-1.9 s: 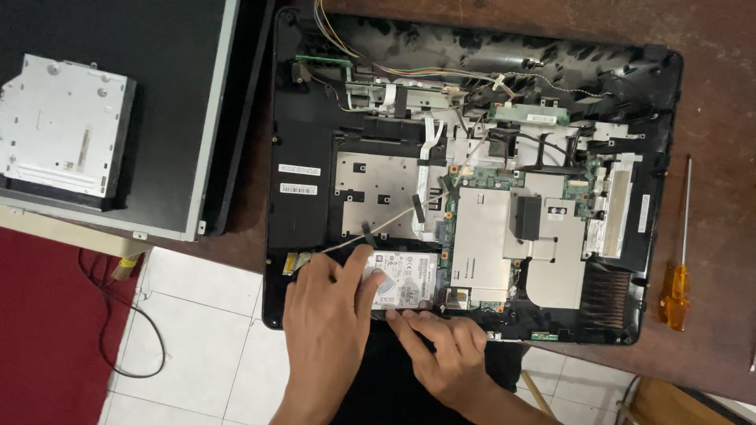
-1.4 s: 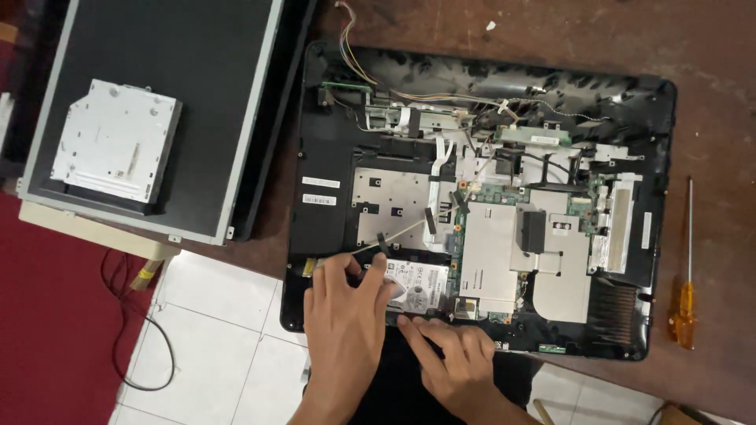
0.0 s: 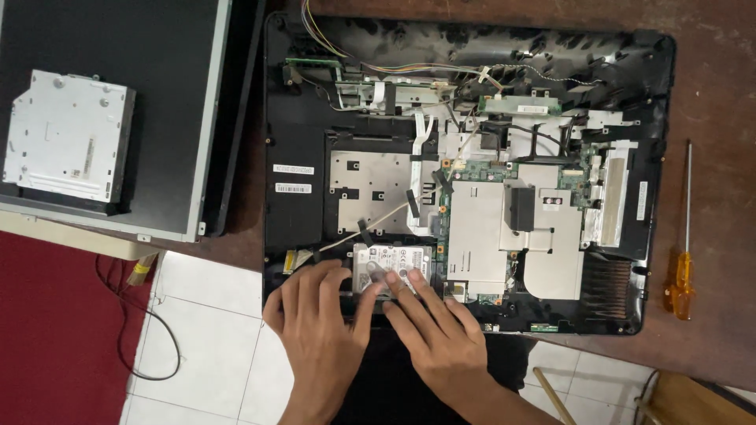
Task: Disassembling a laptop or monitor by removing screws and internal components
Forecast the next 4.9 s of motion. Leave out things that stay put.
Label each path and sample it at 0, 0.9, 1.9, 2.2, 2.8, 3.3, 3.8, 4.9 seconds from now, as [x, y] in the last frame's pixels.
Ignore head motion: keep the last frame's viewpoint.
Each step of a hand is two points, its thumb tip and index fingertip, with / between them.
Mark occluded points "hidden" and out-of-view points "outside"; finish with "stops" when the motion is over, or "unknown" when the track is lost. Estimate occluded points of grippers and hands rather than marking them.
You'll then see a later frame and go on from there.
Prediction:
left hand: [377, 279]/[347, 275] [378, 275]/[359, 271] [381, 275]/[363, 267] [365, 274]/[361, 266] [358, 277]/[357, 266] [361, 277]/[358, 267] [352, 279]/[358, 266] [346, 286]/[363, 267]
right hand: [399, 321]/[387, 304] [419, 309]/[394, 290] [413, 321]/[400, 295] [405, 325]/[395, 291] [402, 327]/[398, 296] [399, 330]/[401, 298] [400, 324]/[402, 295] [406, 320]/[410, 278]

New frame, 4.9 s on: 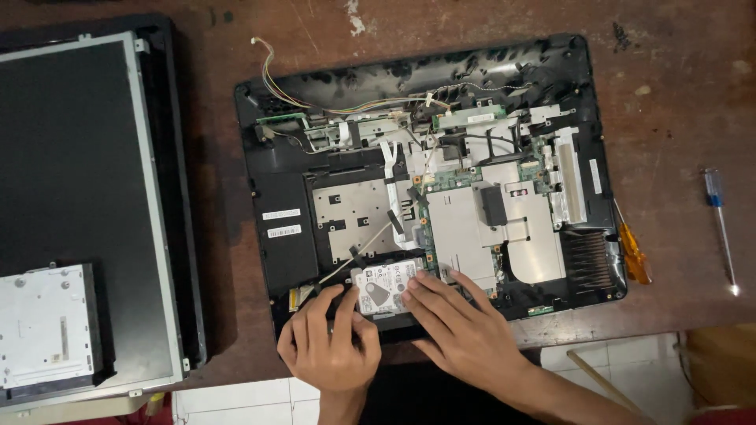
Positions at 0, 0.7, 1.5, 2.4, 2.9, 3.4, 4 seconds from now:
orange-handled screwdriver: [624, 224] [624, 224] [701, 219] outside outside outside outside
left hand: [345, 312]/[357, 291] [342, 315]/[350, 301] [484, 321]/[486, 307] [604, 125]/[648, 130] [626, 124]/[644, 135] [633, 126]/[650, 134] [637, 132]/[658, 133]
right hand: [410, 334]/[404, 293] [661, 267]/[683, 239] [697, 249]/[711, 237] outside outside [746, 273]/outside [738, 273]/outside

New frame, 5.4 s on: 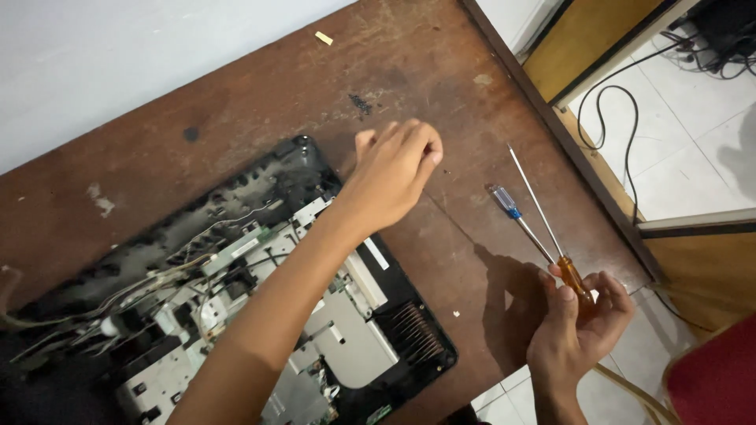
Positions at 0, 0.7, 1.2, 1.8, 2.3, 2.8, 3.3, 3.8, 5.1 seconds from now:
orange-handled screwdriver: [561, 254] [518, 315] [482, 373] [467, 400] [418, 394] [357, 408] outside outside outside
small screw: [430, 151] outside outside outside outside outside outside outside outside
left hand: [432, 151]/[432, 162] outside/[290, 413] outside outside outside outside outside outside outside
right hand: [569, 287]/[603, 277] [563, 343]/[594, 318] [531, 390]/[561, 335] outside/[572, 372] [454, 392]/[465, 355] [386, 400]/[396, 352] outside outside outside

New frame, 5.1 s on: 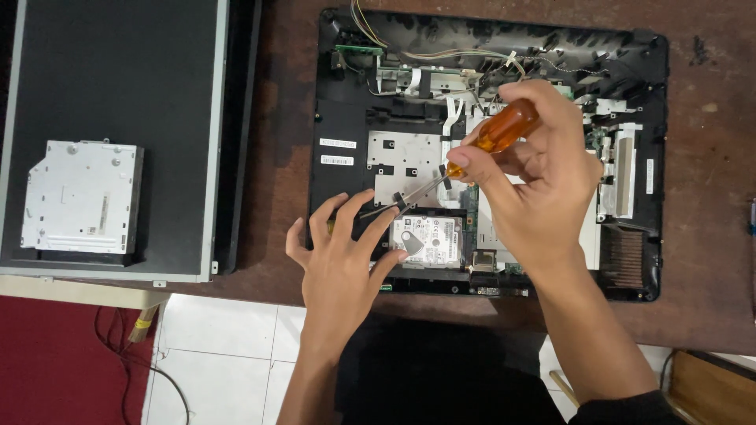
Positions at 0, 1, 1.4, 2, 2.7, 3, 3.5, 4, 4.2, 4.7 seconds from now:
left hand: [404, 250]/[394, 216] [423, 213]/[421, 215] [403, 245]/[419, 224] [382, 251]/[446, 208] [445, 283]/[451, 231] [399, 257]/[439, 222] [417, 234]/[411, 228] [397, 243]/[417, 227] [428, 240]/[416, 258] [402, 252]/[464, 205]
right hand: [455, 144]/[509, 95] [400, 236]/[387, 192] [399, 247]/[378, 216] [413, 238]/[375, 211] [405, 237]/[398, 172] [406, 241]/[387, 205] [388, 227]/[387, 210] [388, 249]/[369, 208] [387, 255]/[383, 187] [394, 229]/[394, 189]

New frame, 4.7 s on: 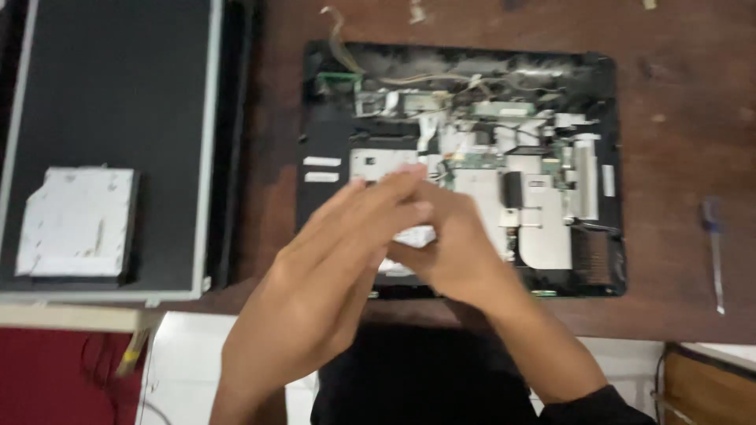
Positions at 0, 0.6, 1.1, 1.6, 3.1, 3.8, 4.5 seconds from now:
orange-handled screwdriver: hidden outside outside outside [738, 327] [671, 302] [455, 229]
small screw: hidden hidden [690, 167] outside [613, 283] [491, 273] [384, 264]
left hand: [382, 247]/[430, 203] [711, 171]/[719, 176] [681, 160]/[683, 162] outside [598, 286]/[573, 289] [559, 299]/[552, 303] [402, 290]/[390, 256]
right hand: [379, 235]/[377, 199] outside outside outside outside [707, 312]/[730, 304] [441, 231]/[473, 208]

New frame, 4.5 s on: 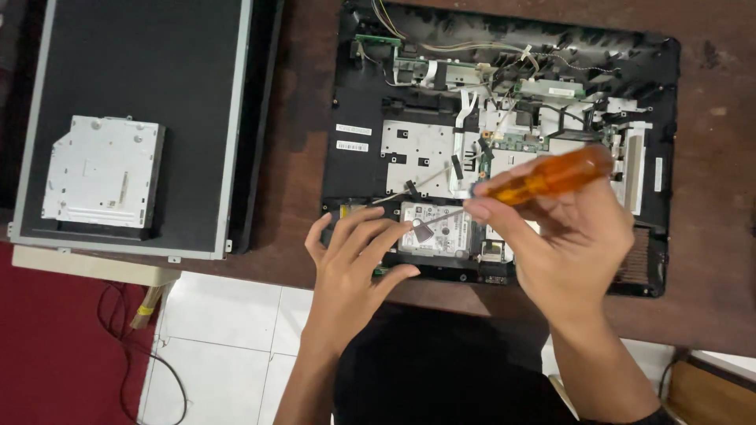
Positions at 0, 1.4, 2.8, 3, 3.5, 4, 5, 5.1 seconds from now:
orange-handled screwdriver: [487, 199] [458, 188] hidden hidden hidden hidden hidden hidden
left hand: [419, 263]/[410, 227] [415, 256]/[402, 225] [432, 253]/[462, 230] [474, 267]/[464, 240] [438, 295]/[490, 252] [454, 296]/[461, 250] [456, 248]/[460, 222] [424, 250]/[469, 217]
right hand: [471, 200]/[510, 178] [436, 195]/[466, 169] [427, 247]/[407, 209] [446, 257]/[447, 241] [448, 248]/[400, 221] [401, 266]/[391, 248] [403, 245]/[383, 220] [424, 249]/[402, 211]

